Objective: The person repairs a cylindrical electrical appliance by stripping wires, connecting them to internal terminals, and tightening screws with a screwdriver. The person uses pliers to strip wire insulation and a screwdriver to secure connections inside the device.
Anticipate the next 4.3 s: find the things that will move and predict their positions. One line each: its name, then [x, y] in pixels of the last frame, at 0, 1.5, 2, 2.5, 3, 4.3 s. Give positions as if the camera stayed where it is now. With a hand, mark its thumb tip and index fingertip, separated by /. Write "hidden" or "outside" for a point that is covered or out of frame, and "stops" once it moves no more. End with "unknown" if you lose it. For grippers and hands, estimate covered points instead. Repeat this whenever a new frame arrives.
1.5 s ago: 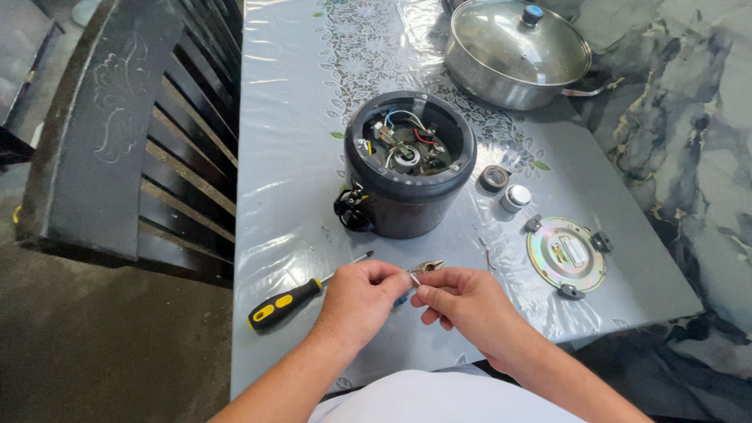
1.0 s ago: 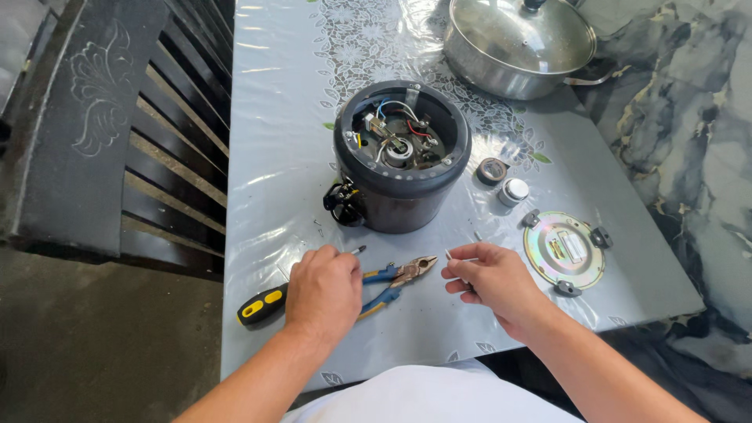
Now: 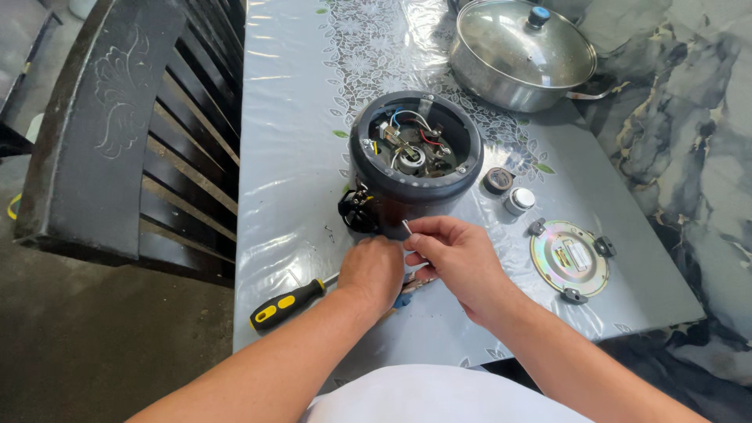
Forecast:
short wire with white and black sleeves: [409, 229] [394, 273] [387, 269] [379, 265] [381, 275] [397, 274]
left hand: [390, 259]/[392, 261] [361, 250]/[359, 254] [367, 264]/[364, 269] [366, 267]/[363, 264] [367, 274]/[364, 272] [358, 259]/[355, 259]
right hand: [415, 239]/[407, 232] [385, 262]/[377, 250] [385, 270]/[378, 267] [381, 269]/[376, 268] [381, 277]/[380, 276] [380, 247]/[372, 258]

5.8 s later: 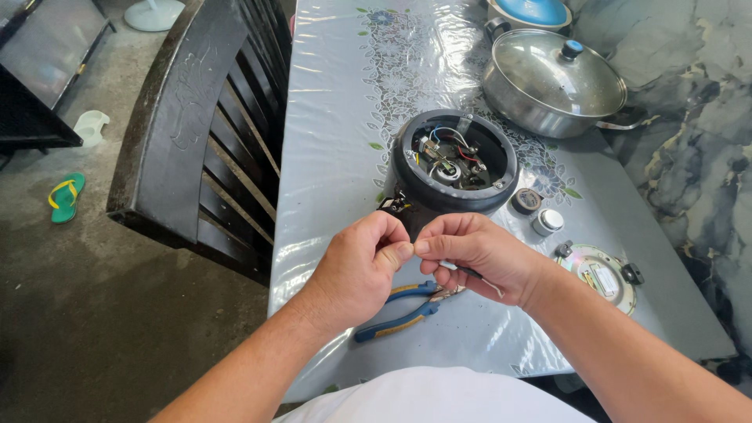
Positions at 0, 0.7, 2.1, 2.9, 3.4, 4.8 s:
black and yellow screwdriver: [370, 289] [370, 289] [370, 289] [344, 294] [330, 259] [344, 261]
short wire with white and black sleeves: [464, 270] [398, 242] [400, 213] hidden hidden hidden
left hand: [406, 247]/[400, 251] [387, 236]/[383, 238] [389, 213]/[391, 211] [337, 317]/[332, 303] [324, 274]/[329, 284] [334, 269]/[339, 289]
right hand: [424, 245]/[424, 248] [402, 244]/[399, 247] [400, 218]/[403, 213] [396, 215]/[399, 210] stops

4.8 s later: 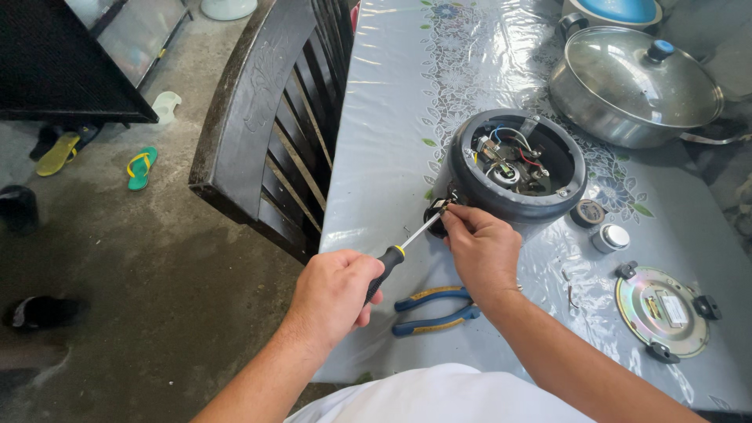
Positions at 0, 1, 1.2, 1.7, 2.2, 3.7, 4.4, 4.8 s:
black and yellow screwdriver: [389, 260] [390, 263] [391, 263] [391, 257] [390, 260] [389, 248] [398, 237] [396, 237]
left hand: [375, 265]/[378, 286] [373, 270]/[379, 291] [373, 267]/[378, 288] [381, 266]/[380, 274] [376, 261]/[380, 286] [387, 256]/[375, 260] [405, 251]/[390, 219] [399, 248]/[381, 219]

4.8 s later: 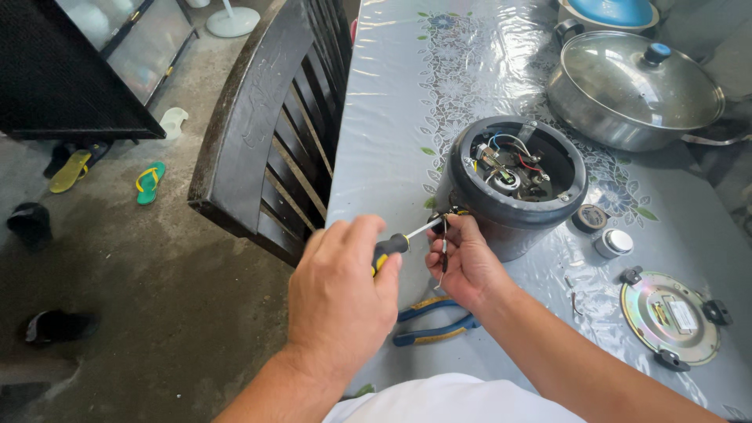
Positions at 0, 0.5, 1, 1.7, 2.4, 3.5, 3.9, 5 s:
black and yellow screwdriver: [391, 247] [398, 251] [394, 247] [397, 232] [390, 237] [400, 255] [402, 255] [395, 254]
left hand: [395, 258]/[376, 229] [417, 260]/[389, 222] [411, 261]/[386, 215] [382, 225]/[350, 217] [404, 237]/[376, 206] [394, 248]/[402, 264] [395, 253]/[402, 266] [403, 263]/[394, 240]

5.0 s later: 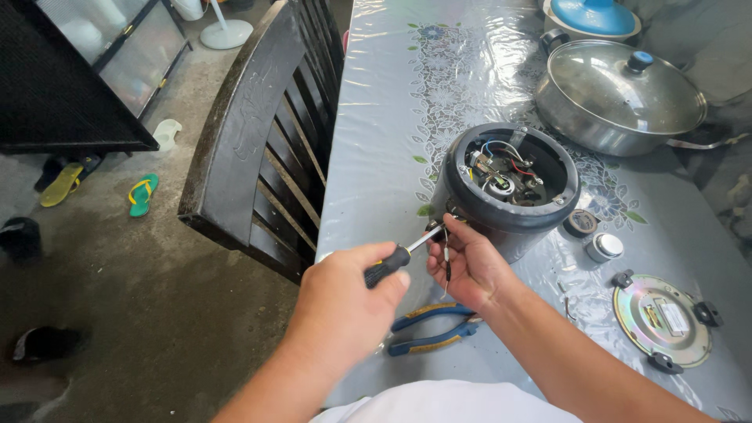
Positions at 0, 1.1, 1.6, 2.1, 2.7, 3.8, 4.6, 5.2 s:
black and yellow screwdriver: [394, 262] [394, 265] [397, 269] [397, 269] [387, 261] hidden [368, 283] [368, 283]
short wire with white and black sleeves: [447, 257] [448, 256] [454, 261] [462, 257] [475, 238] [487, 251] [481, 245] [481, 245]
black power socket: [436, 230] [441, 231] [446, 235] [445, 234] [449, 233] [455, 225] [458, 212] [464, 215]
left hand: [402, 271]/[392, 248] [382, 256]/[389, 265] [382, 259]/[387, 269] [381, 261]/[386, 273] [376, 262]/[382, 256] [455, 234]/[447, 228] [467, 227]/[453, 200] [475, 228]/[459, 199]
right hand: [448, 216]/[442, 232] [460, 228]/[441, 229] [466, 230]/[442, 231] [466, 229]/[449, 235] [472, 231]/[467, 226] [466, 235]/[460, 251] [526, 181]/[520, 172] [521, 193]/[500, 179]

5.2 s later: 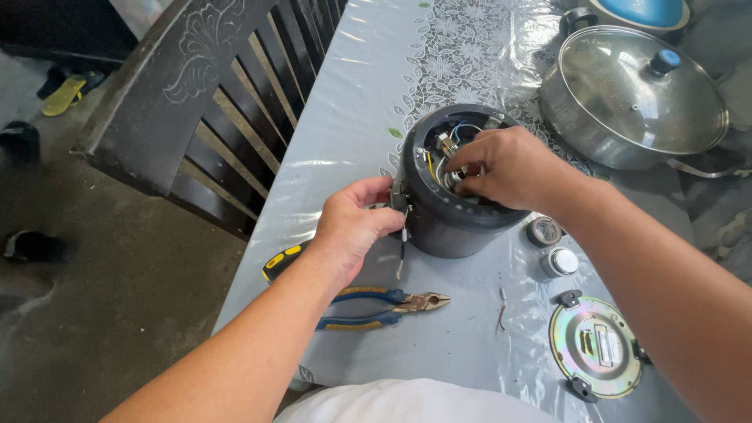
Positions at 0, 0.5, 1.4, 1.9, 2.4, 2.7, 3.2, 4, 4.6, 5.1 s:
short wire with white and black sleeves: [403, 239] [403, 239] [403, 239] [403, 239] [403, 239] [403, 239] [419, 234] [417, 230] [405, 234] [384, 222]
black power socket: [398, 202] [405, 201] [403, 203] [402, 203] [402, 212] [395, 210] [390, 210] [385, 211] stops
left hand: [403, 218]/[399, 184] [414, 214]/[401, 183] [419, 216]/[401, 188] [416, 213]/[399, 184] [400, 203]/[399, 185] [393, 198]/[394, 188] [389, 198]/[386, 192] [379, 196]/[382, 198] [376, 201]/[379, 197] [374, 202]/[375, 194]
right hand: [467, 189]/[449, 170] [450, 178]/[436, 166] [443, 220]/[447, 189] [428, 216]/[439, 187] [434, 227]/[434, 196] [411, 256]/[434, 265] [423, 245]/[421, 250] [405, 226]/[401, 226] [388, 229]/[392, 225] [391, 223]/[384, 208]

